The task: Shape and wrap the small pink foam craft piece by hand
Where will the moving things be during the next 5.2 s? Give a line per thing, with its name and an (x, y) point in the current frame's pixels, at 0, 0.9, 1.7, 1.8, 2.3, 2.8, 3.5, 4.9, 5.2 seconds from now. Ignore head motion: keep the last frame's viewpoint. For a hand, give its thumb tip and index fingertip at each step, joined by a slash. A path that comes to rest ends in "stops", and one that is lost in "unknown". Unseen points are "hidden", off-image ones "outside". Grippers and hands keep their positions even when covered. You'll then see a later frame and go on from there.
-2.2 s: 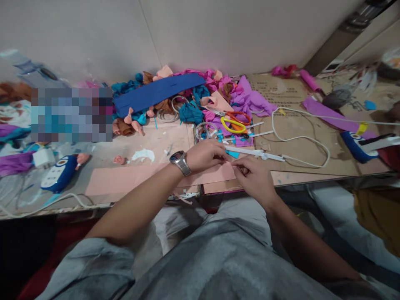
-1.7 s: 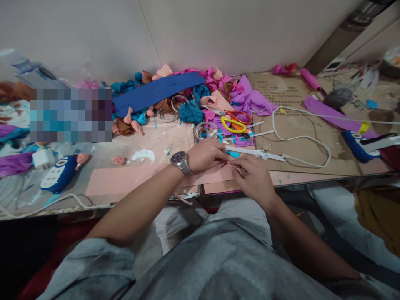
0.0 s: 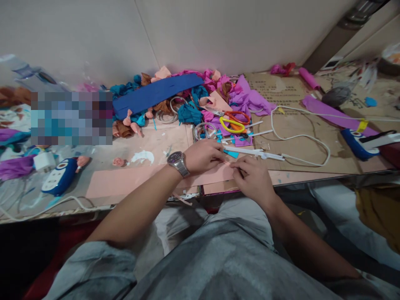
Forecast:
long peach-pink craft strip: (143, 178) (144, 175) (144, 175) (144, 176) (148, 175) (152, 173) (147, 173) (131, 177) (131, 177)
left hand: (222, 160)/(230, 162) (224, 166)/(227, 166) (225, 165)/(224, 164) (224, 165)/(225, 163) (229, 166)/(226, 161) (228, 163)/(227, 159) (225, 155)/(223, 155) (204, 134)/(202, 140) (204, 134)/(202, 139)
right hand: (236, 169)/(229, 168) (234, 169)/(227, 167) (231, 166)/(230, 165) (231, 166)/(230, 165) (232, 166)/(231, 167) (232, 166)/(232, 166) (226, 160)/(228, 161) (210, 136)/(207, 134) (209, 138)/(205, 133)

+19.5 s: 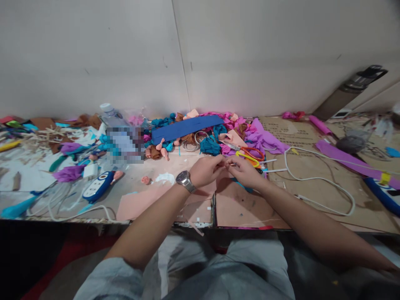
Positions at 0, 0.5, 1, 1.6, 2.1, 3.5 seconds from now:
left hand: (224, 168)/(225, 166) (227, 167)/(226, 164) (228, 166)/(227, 164) (226, 167)/(222, 174) stops

